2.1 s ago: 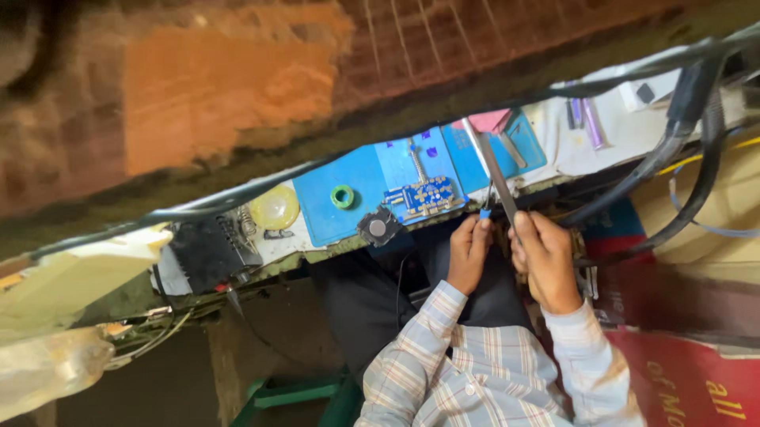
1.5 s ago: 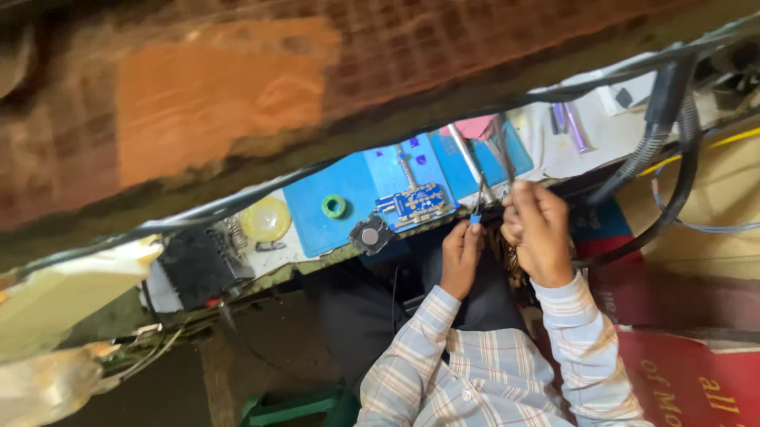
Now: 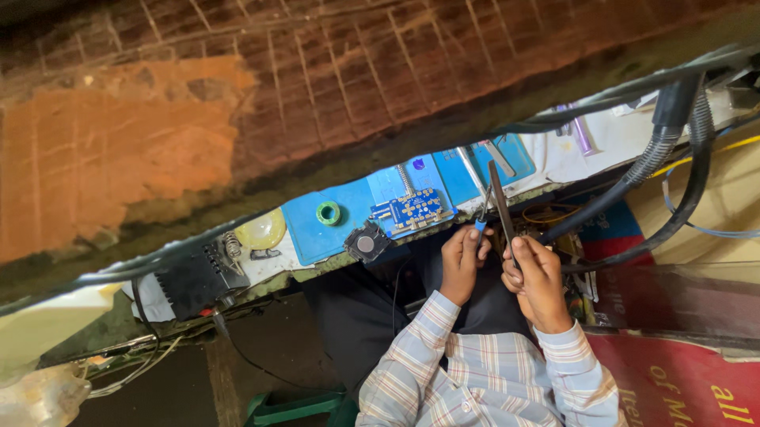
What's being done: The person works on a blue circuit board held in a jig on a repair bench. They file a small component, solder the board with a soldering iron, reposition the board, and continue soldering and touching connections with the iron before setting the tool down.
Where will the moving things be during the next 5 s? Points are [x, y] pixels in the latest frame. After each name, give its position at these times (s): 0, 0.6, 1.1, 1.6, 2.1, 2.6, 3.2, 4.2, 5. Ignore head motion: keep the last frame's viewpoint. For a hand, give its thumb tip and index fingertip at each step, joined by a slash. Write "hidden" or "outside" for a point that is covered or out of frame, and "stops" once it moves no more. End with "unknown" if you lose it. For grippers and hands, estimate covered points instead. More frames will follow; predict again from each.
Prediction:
flat metal file: [501, 206] [528, 222] [505, 220] [500, 198] [499, 187] [524, 199] [502, 205] [520, 231] [507, 218]
right hand: [516, 232]/[507, 251] [532, 247]/[521, 261] [516, 229]/[509, 248] [514, 231]/[509, 250] [513, 218]/[506, 237] [535, 229]/[519, 243] [513, 230]/[504, 247] [525, 239]/[512, 255] [519, 245]/[507, 260]

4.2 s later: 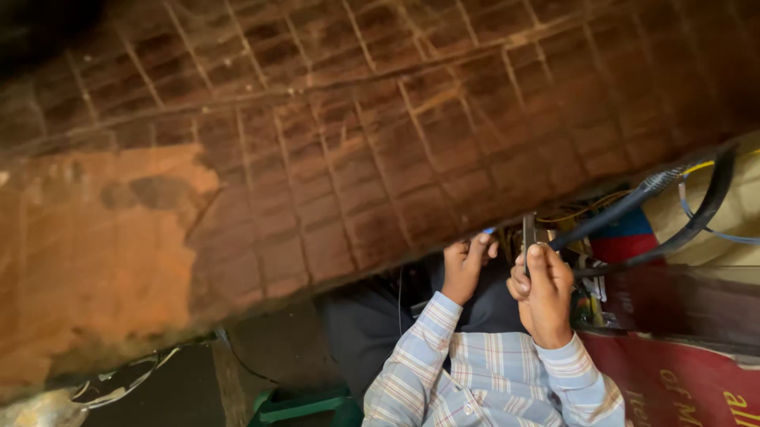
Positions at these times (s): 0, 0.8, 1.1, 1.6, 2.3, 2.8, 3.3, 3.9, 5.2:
flat metal file: [528, 234] [514, 220] [505, 202] [507, 205] [504, 183] [522, 194] [520, 199] [556, 124] [539, 137]
left hand: [487, 229]/[497, 236] [489, 228]/[499, 233] [488, 228]/[497, 230] [489, 229]/[498, 225] [492, 224]/[502, 222] [493, 223]/[500, 219] [499, 226]/[501, 223] [497, 221]/[499, 219] [486, 217]/[500, 232]
right hand: [533, 242]/[520, 258] [527, 248]/[515, 263] [512, 236]/[506, 254] [525, 244]/[517, 259] [517, 219]/[513, 238] [542, 231]/[533, 245] [532, 232]/[527, 244] [555, 181]/[545, 205] [542, 190]/[528, 211]

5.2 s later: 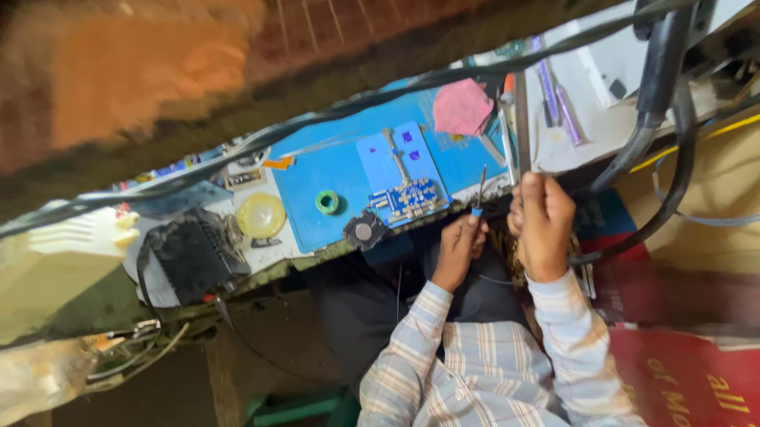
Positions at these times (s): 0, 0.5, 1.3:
flat metal file: [522, 130] [495, 190] [535, 96]
right hand: [527, 181]/[515, 202] [507, 214]/[498, 232] [537, 121]/[547, 123]

